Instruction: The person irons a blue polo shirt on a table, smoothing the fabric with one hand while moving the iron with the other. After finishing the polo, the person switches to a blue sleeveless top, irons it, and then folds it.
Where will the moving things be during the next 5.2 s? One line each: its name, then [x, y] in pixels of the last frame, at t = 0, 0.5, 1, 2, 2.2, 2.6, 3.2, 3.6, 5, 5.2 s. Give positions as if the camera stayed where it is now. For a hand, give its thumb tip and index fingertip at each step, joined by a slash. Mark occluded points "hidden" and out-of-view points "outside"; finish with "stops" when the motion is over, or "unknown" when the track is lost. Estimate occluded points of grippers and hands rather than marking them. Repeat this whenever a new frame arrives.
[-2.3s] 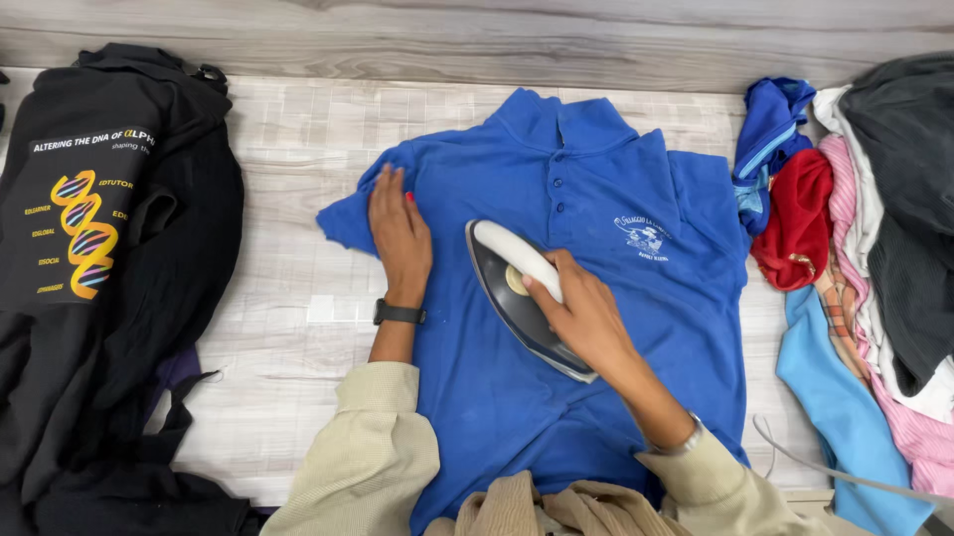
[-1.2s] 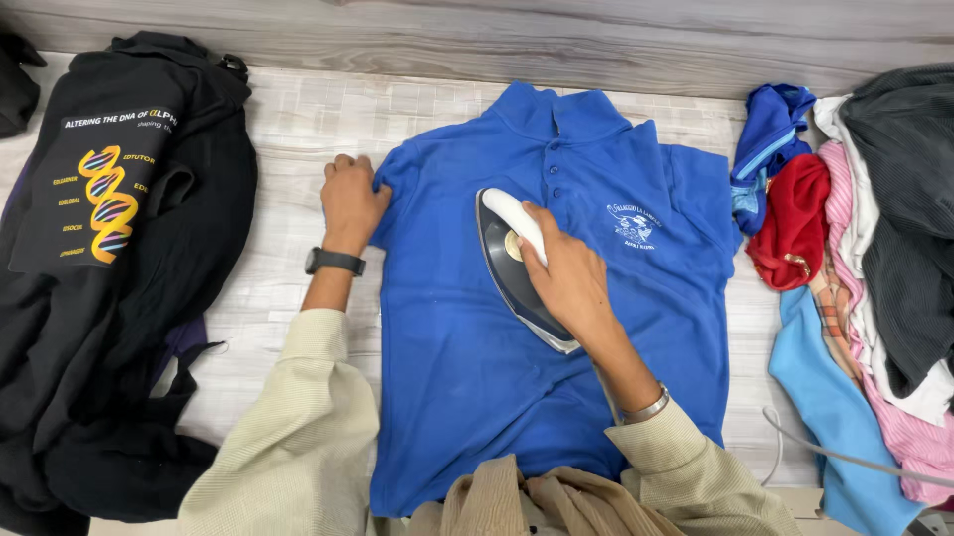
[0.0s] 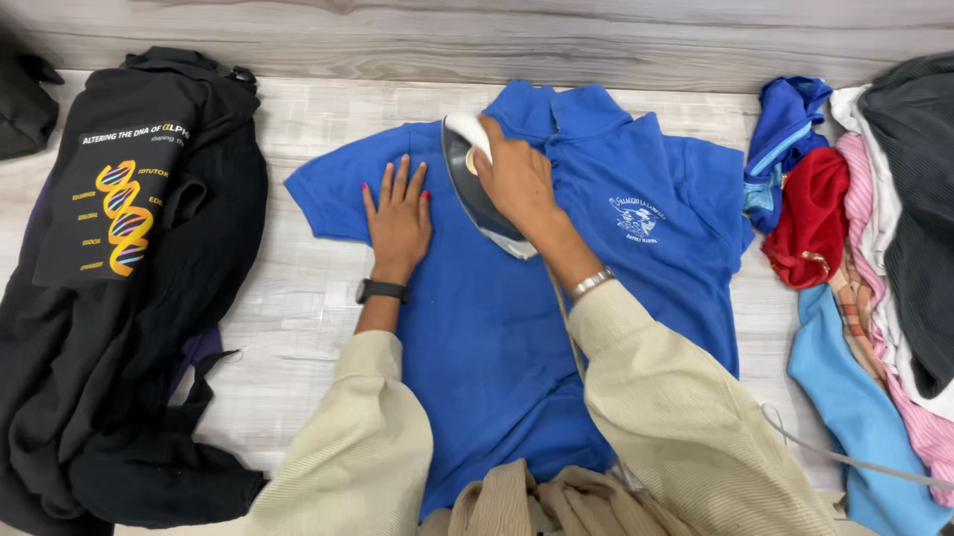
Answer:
clothes iron with white handle: [484, 185] [495, 250] [469, 175] [507, 180] [508, 184] [500, 182] [495, 184] [499, 227] [587, 157] [616, 162]
left hand: [424, 194]/[420, 163] [423, 191]/[417, 160] [421, 191]/[412, 158] [421, 195]/[416, 163] [423, 195]/[416, 165] [422, 196]/[416, 166] [417, 189]/[413, 164] [422, 192]/[423, 172] [504, 157]/[494, 124] [497, 154]/[490, 120]
right hand: [476, 148]/[484, 113] [491, 226]/[489, 186] [456, 144]/[461, 107] [497, 145]/[507, 111] [493, 158]/[492, 120] [490, 146]/[500, 115] [486, 154]/[491, 122] [487, 204]/[485, 167] [586, 121]/[599, 87] [618, 123]/[637, 93]

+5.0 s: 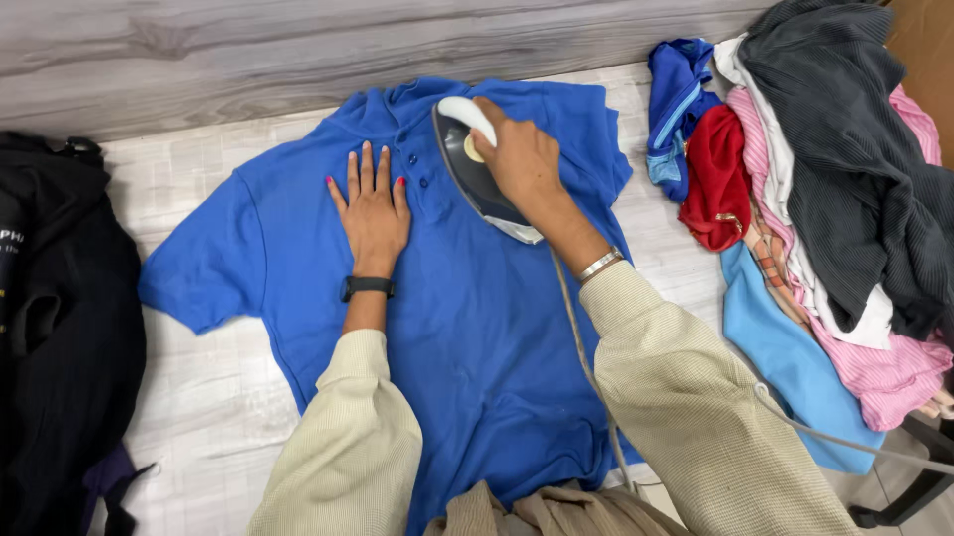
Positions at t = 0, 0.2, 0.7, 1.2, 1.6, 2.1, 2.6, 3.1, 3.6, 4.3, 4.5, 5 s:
clothes iron with white handle: [483, 168] [512, 168] [542, 272] [483, 195] [530, 203] [534, 268] [431, 239] [467, 315] [427, 275] [397, 298] [422, 330] [355, 288]
blue polo shirt: [455, 283] [455, 283] [455, 283] [455, 283] [455, 283] [458, 303] [450, 312] [423, 316] stops
left hand: [400, 181]/[383, 148] [393, 179]/[377, 145] [392, 187]/[380, 155] [386, 193]/[374, 161] [390, 200]/[372, 166] [369, 230]/[358, 196] [351, 209]/[338, 176] [357, 197]/[339, 159] [326, 269]/[290, 236] [291, 274]/[276, 241] [292, 276]/[275, 244] [279, 270]/[218, 238]
right hand: [472, 133]/[479, 97] [505, 130]/[517, 97] [538, 255]/[526, 216] [471, 162]/[473, 127] [526, 170]/[536, 136] [534, 241]/[532, 197] [412, 213]/[409, 171] [456, 304]/[440, 262] [416, 262]/[398, 221] [384, 290]/[354, 249] [415, 322]/[385, 283] [330, 273]/[315, 232]

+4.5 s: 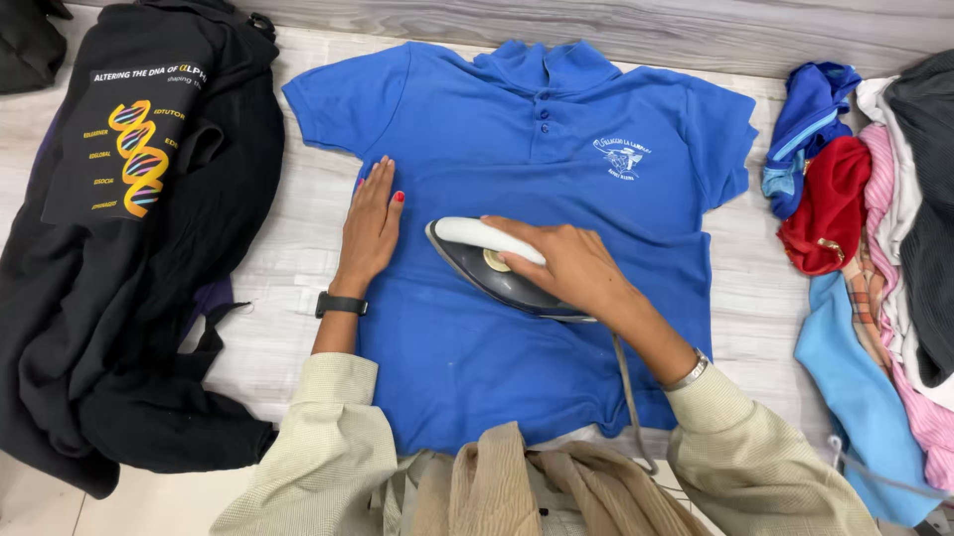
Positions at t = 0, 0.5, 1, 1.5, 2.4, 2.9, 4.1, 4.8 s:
clothes iron with white handle: [507, 268] [454, 215] [528, 233] [498, 222] [508, 245] [450, 236] [628, 243] [640, 187]
blue polo shirt: [534, 238] [534, 238] [534, 238] [534, 238] [534, 238] [534, 238] [534, 238] [516, 198]
left hand: [398, 194]/[389, 162] [390, 184]/[347, 142] [395, 196]/[362, 155] [402, 195]/[360, 147] [391, 201]/[362, 151] [379, 204]/[361, 150] [527, 203]/[529, 161] [606, 120]/[610, 94]
right hand: [503, 259]/[484, 215] [436, 195]/[432, 154] [523, 208]/[525, 168] [485, 201]/[479, 164] [499, 233]/[487, 192] [429, 223]/[410, 186] [627, 220]/[639, 182] [628, 158]/[636, 121]

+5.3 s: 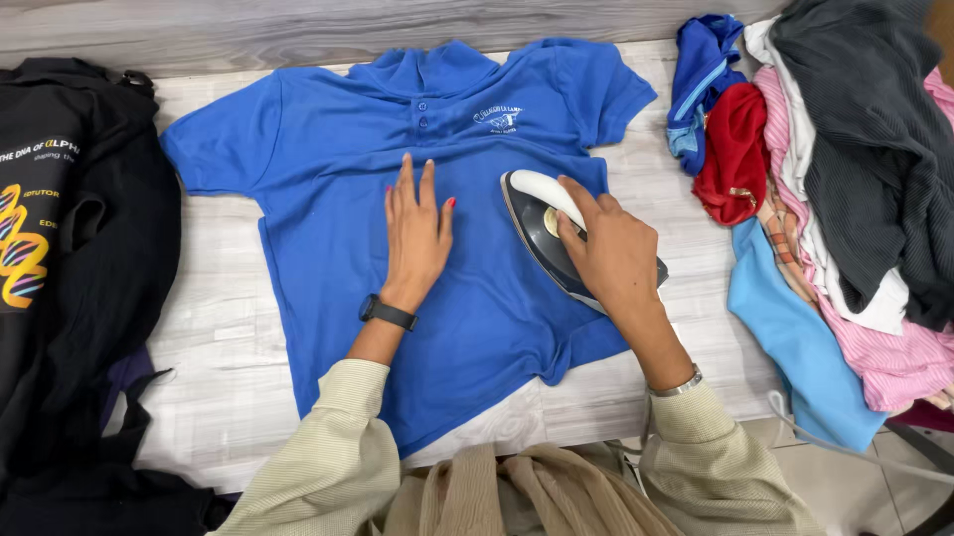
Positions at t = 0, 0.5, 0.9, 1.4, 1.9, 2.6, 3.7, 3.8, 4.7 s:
clothes iron with white handle: [568, 238] [567, 237] [580, 208] [591, 171] [598, 178] [620, 185] [523, 205] [530, 209] [556, 219]
blue polo shirt: [438, 223] [438, 223] [448, 217] [465, 227] [465, 229] [434, 207] stops
left hand: [448, 206]/[424, 168] [470, 192]/[470, 188] [490, 209]/[470, 165] [385, 269]/[345, 235] [456, 244]/[430, 200] [453, 271]/[436, 227] [399, 207]/[366, 176] [411, 194]/[377, 164] [451, 174]/[446, 153]
right hand: [560, 216]/[565, 180] [556, 218]/[561, 184] [568, 187]/[574, 149] [578, 149]/[583, 115] [551, 253]/[547, 225] [601, 184]/[631, 136] [503, 188]/[529, 173] [511, 192]/[536, 176] [558, 171]/[569, 184]

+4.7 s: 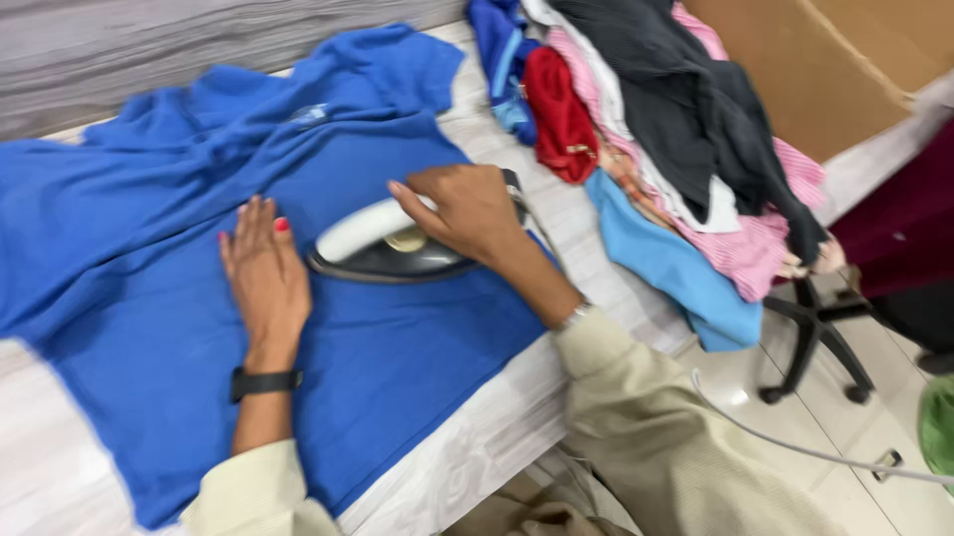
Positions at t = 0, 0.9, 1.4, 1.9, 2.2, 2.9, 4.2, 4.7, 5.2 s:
clothes iron with white handle: [414, 238] [399, 278] [373, 240] [368, 217] [370, 255] [380, 239] [441, 300] [396, 246] [389, 197]
left hand: [282, 226]/[268, 202] [266, 226]/[262, 207] [260, 230]/[258, 209] [253, 235]/[255, 214] [244, 236]/[249, 216] [281, 259]/[249, 226] [276, 280]/[234, 238] [247, 328]/[196, 289] [202, 378]/[149, 338]
right hand: [395, 191]/[414, 199] [377, 233]/[389, 231] [339, 191]/[370, 202] [339, 161]/[369, 174] [339, 206]/[369, 215] [356, 187]/[385, 199] [429, 256]/[443, 261] [379, 193]/[394, 199] [375, 141]/[391, 153]

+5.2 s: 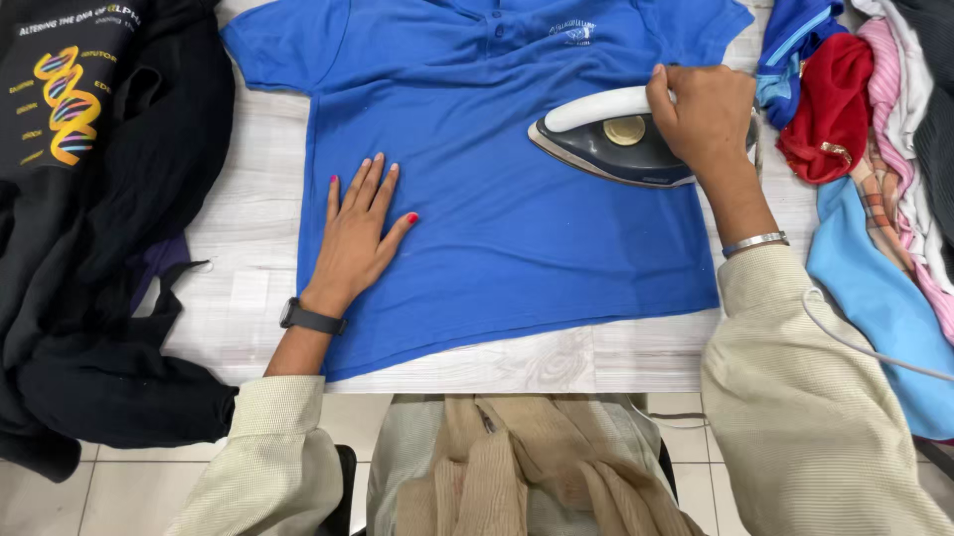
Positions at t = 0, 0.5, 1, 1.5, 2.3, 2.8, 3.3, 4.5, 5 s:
clothes iron with white handle: [634, 134] [543, 218] [624, 277] [613, 245] [628, 191] [504, 162] [408, 151] [563, 142] [452, 110]
blue polo shirt: [499, 156] [499, 156] [499, 156] [499, 156] [499, 156] [499, 156] [452, 145] [512, 133] [512, 133]
left hand: [414, 215]/[394, 164] [541, 149]/[557, 131] [545, 151]/[557, 113] [543, 149]/[555, 111] [364, 181]/[347, 142] [348, 175]/[330, 138] [317, 167]/[294, 128] [373, 135]/[353, 96] [345, 125]/[321, 83]
right hand: [658, 70]/[661, 90] [539, 168]/[556, 184] [635, 243]/[642, 254] [628, 198]/[636, 218] [604, 169]/[657, 163] [476, 149]/[523, 132] [369, 130]/[419, 111] [546, 137]/[586, 118] [408, 88]/[464, 78]

